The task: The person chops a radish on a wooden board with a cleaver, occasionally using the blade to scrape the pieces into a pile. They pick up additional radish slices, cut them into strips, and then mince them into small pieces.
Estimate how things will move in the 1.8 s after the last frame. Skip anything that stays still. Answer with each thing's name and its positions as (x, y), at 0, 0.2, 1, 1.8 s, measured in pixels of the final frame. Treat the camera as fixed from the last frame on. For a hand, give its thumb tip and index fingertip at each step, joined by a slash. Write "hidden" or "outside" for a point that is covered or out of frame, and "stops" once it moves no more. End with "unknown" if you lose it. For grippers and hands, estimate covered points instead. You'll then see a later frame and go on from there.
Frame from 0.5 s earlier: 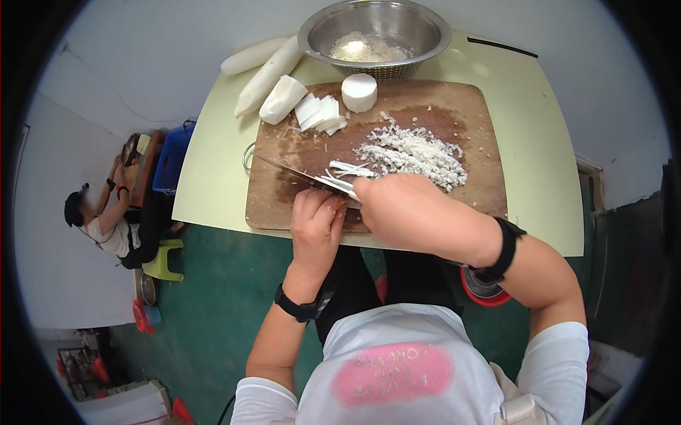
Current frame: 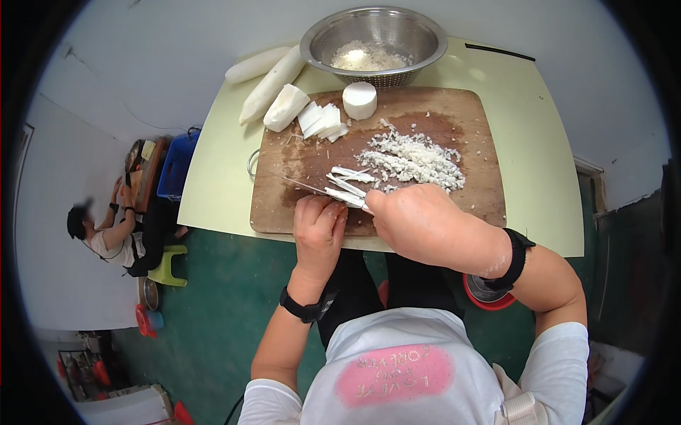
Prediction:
steel cleaver: (328, 193) (327, 195) (312, 191) (309, 190)
right hand: (382, 217)/(388, 212) (386, 217)/(386, 210) (377, 215)/(382, 211) (365, 210)/(371, 205)

